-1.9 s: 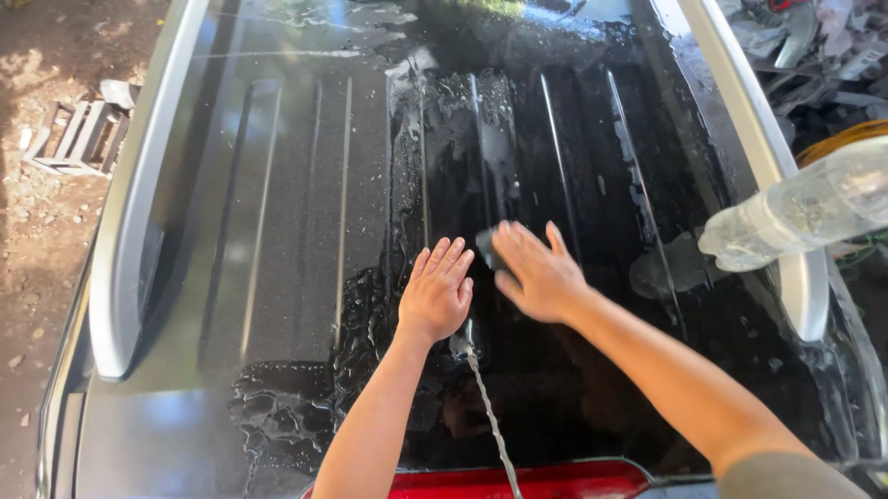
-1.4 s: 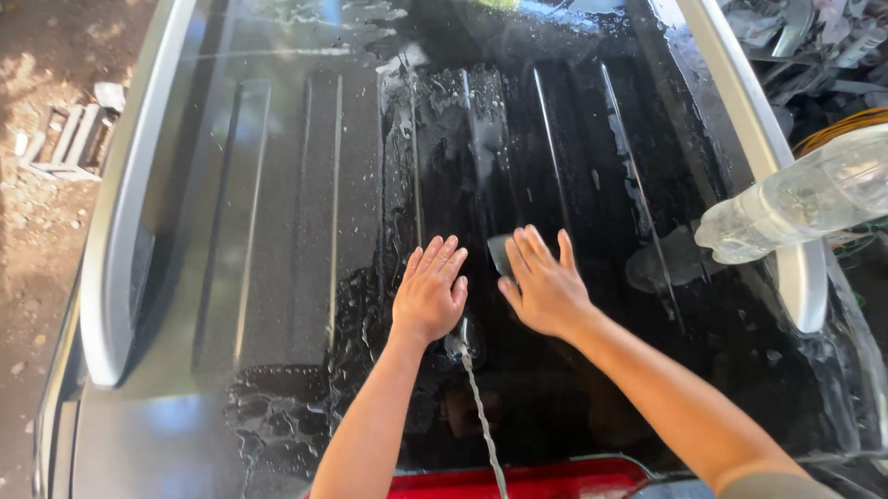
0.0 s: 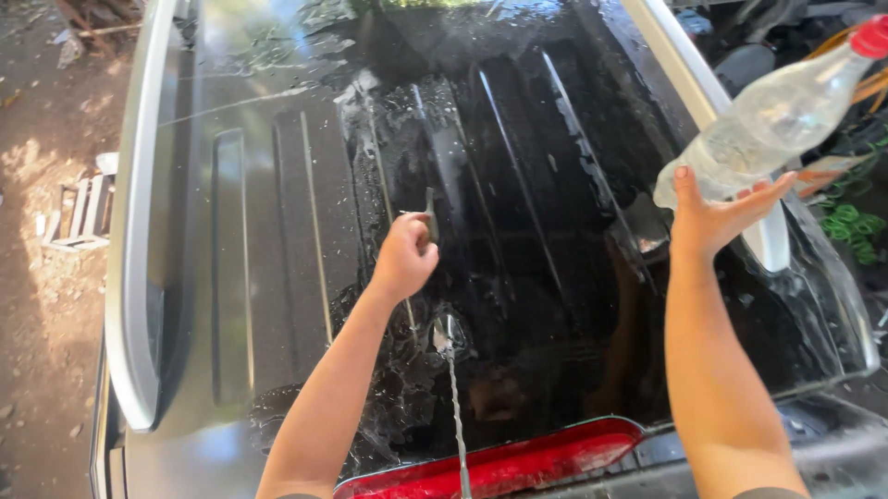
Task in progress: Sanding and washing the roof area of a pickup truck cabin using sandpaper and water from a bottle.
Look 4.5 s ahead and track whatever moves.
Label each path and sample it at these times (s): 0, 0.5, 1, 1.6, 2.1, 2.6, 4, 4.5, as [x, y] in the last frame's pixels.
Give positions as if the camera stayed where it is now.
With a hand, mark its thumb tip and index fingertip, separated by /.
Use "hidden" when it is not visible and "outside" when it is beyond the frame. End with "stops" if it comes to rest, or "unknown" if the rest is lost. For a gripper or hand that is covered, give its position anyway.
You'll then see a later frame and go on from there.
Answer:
clear plastic water bottle with red cap: [763, 128] [611, 194] [550, 237] [523, 208] [529, 231] [559, 228] [647, 78] [652, 93]
folded gray sandpaper: [431, 218] [453, 186] hidden hidden hidden [509, 166] hidden hidden
left hand: [430, 245]/[422, 242] [467, 207]/[450, 173] [480, 229]/[481, 195] [492, 151]/[477, 115] [489, 179]/[478, 136] [520, 217]/[519, 188] [491, 163]/[477, 134] [485, 156]/[477, 128]
right hand: [686, 185]/[795, 181] [622, 246]/[634, 189] [586, 249]/[524, 268] [555, 221]/[527, 237] [558, 241]/[520, 249] [584, 246]/[545, 245] [590, 141]/[673, 98] [543, 285]/[590, 243]

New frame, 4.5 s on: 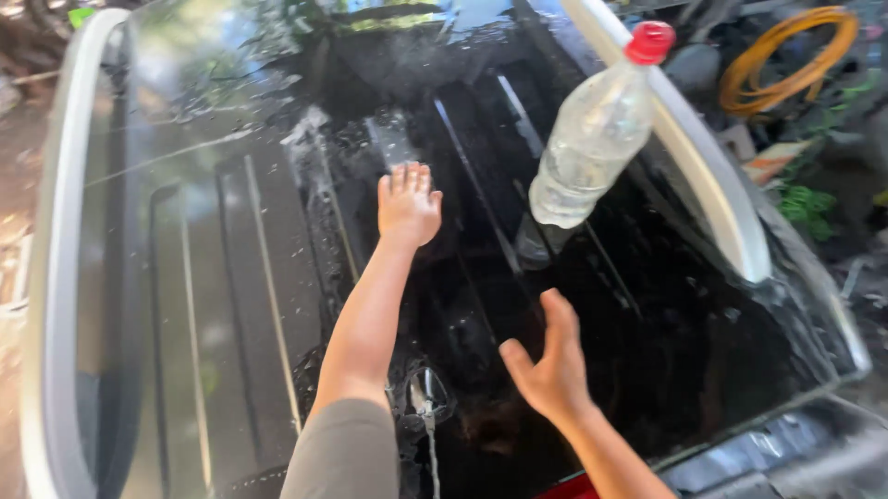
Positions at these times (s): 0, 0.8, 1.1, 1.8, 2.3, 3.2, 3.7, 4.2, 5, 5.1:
folded gray sandpaper: hidden [454, 293] [450, 277] [442, 240] [420, 202] [382, 133] [459, 311] [490, 339] [422, 302] [400, 271]
left hand: [436, 199]/[424, 170] [463, 313]/[458, 272] [438, 211]/[416, 187] [471, 281]/[455, 238] [459, 191]/[435, 157] [418, 152]/[385, 131] [461, 298]/[469, 297] [478, 306]/[484, 308] [390, 264]/[373, 240] [383, 270]/[364, 248]
right hand: [512, 341]/[554, 292] [497, 345]/[528, 301] [499, 343]/[525, 301] [493, 336]/[516, 297] [495, 330]/[522, 285] [484, 336]/[508, 287] [491, 320]/[506, 285] [496, 335]/[498, 318] [435, 320]/[426, 274] [412, 297]/[402, 252]

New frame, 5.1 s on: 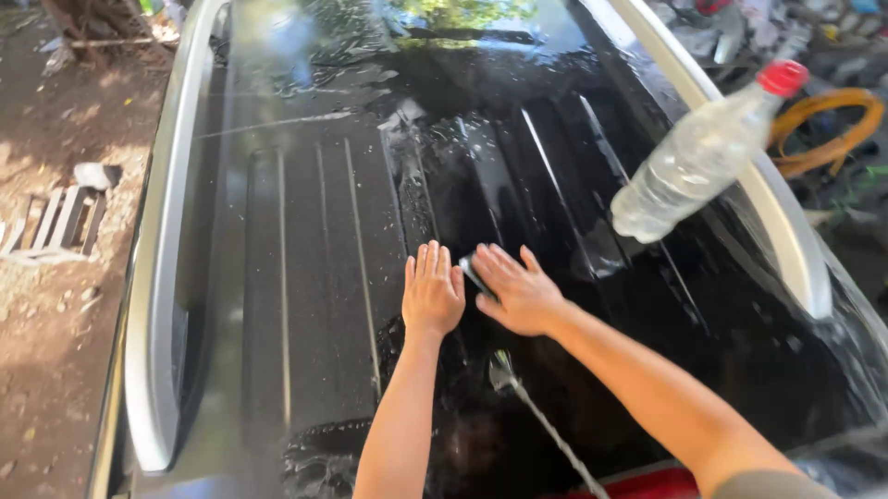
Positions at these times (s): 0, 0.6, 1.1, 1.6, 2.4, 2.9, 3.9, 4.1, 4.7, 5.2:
folded gray sandpaper: [475, 272] [446, 191] [446, 202] [449, 224] [428, 158] [445, 114] [444, 113] [439, 210] [447, 200] [439, 208]
left hand: [457, 269]/[441, 246] [457, 275]/[441, 252] [456, 282]/[440, 259] [452, 281]/[436, 257] [458, 268]/[443, 254] [469, 278]/[456, 258] [473, 275]/[453, 249] stops
right hand: [482, 298]/[479, 254] [450, 218]/[454, 180] [454, 230]/[452, 189] [456, 251]/[455, 210] [425, 179]/[431, 149] [426, 135]/[436, 107] [423, 134]/[432, 107] [454, 231]/[444, 198] [459, 208]/[447, 183] [446, 228]/[438, 189]

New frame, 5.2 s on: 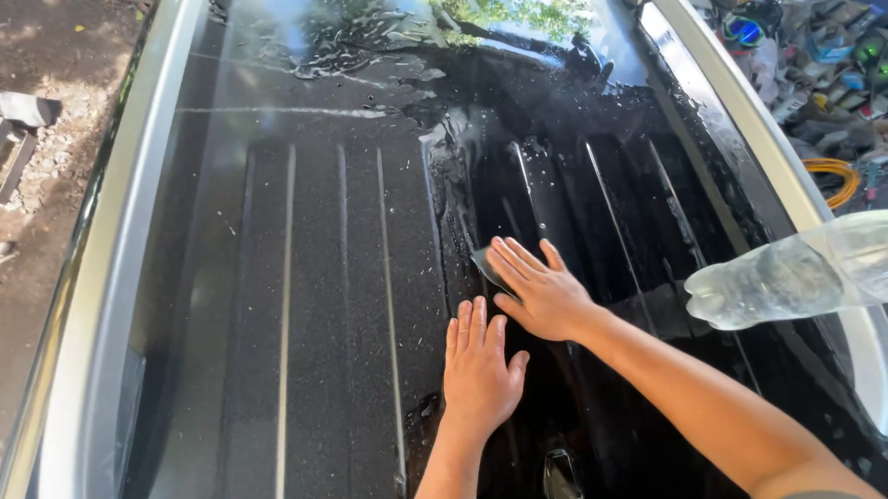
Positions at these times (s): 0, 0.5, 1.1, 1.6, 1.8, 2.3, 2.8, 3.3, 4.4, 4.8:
folded gray sandpaper: [490, 265] [505, 256] [515, 247] [510, 270] [510, 151] [539, 143] [536, 167] [512, 168] [498, 133] [482, 182]
left hand: [523, 355]/[498, 315] [525, 357]/[501, 313] [532, 360]/[506, 313] [528, 367]/[502, 319] [531, 368]/[507, 320] [534, 371]/[511, 321] [539, 377]/[506, 321] [537, 379]/[502, 317] [551, 386]/[509, 320] [546, 380]/[504, 316]
right hand: [495, 290]/[491, 242] [505, 293]/[513, 238] [513, 276]/[520, 227] [512, 309]/[518, 254] [494, 169]/[515, 140] [521, 172]/[541, 142] [541, 188]/[542, 159] [508, 190]/[520, 151] [499, 147]/[501, 125] [497, 201]/[486, 172]

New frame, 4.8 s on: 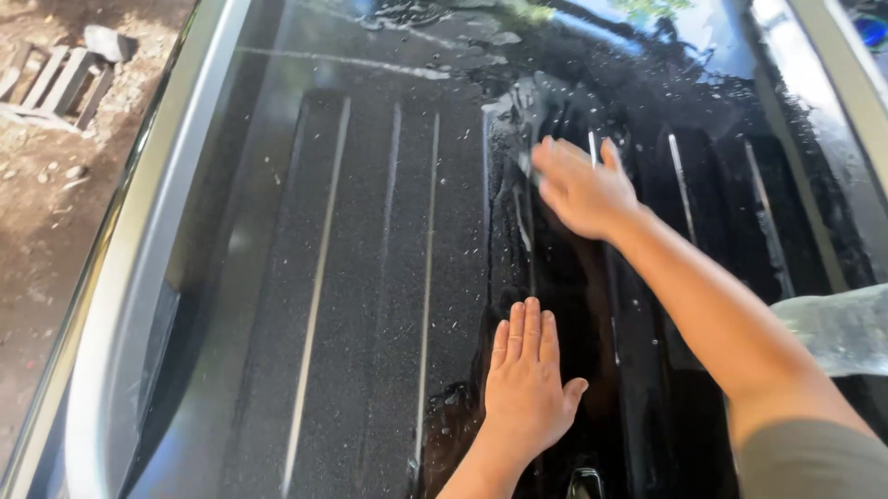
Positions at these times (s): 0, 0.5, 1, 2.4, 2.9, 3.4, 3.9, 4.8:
folded gray sandpaper: [531, 166] [524, 173] [527, 176] [559, 191] [554, 194] [566, 178] [600, 335] [564, 337]
left hand: [582, 384]/[542, 312] [580, 386]/[542, 315] [580, 381]/[540, 309] [578, 377]/[541, 306] [571, 391]/[534, 320] [573, 390]/[535, 316] [583, 362]/[544, 302] [544, 329]/[530, 331]
right hand: [546, 188]/[537, 155] [539, 195]/[534, 160] [542, 192]/[536, 158] [568, 219]/[571, 179] [560, 221]/[565, 181] [568, 197]/[578, 157] [630, 334]/[592, 317] [775, 402]/[796, 384]

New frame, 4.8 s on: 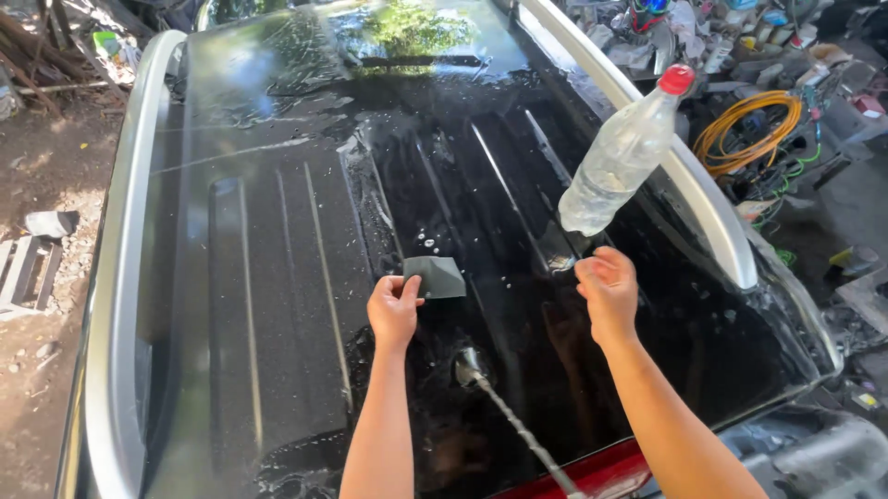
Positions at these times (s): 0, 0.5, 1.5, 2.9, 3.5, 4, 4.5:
clear plastic water bottle with red cap: [622, 155] [586, 173] [573, 199] [534, 246] [549, 180] [590, 92] [605, 128]
folded gray sandpaper: [434, 277] [403, 319] [472, 236] [398, 127] [416, 125] [436, 194] [422, 190]
left hand: [417, 276]/[411, 283] [393, 330]/[382, 333] [463, 249]/[463, 233] [417, 142]/[396, 122] [438, 132]/[414, 115] [458, 211]/[431, 183] [441, 207]/[423, 182]
right hand: [582, 265]/[600, 250] [555, 234]/[607, 184] [552, 254]/[582, 211] [553, 228]/[521, 267] [568, 231]/[567, 171] [555, 159]/[617, 100] [656, 176]/[667, 133]

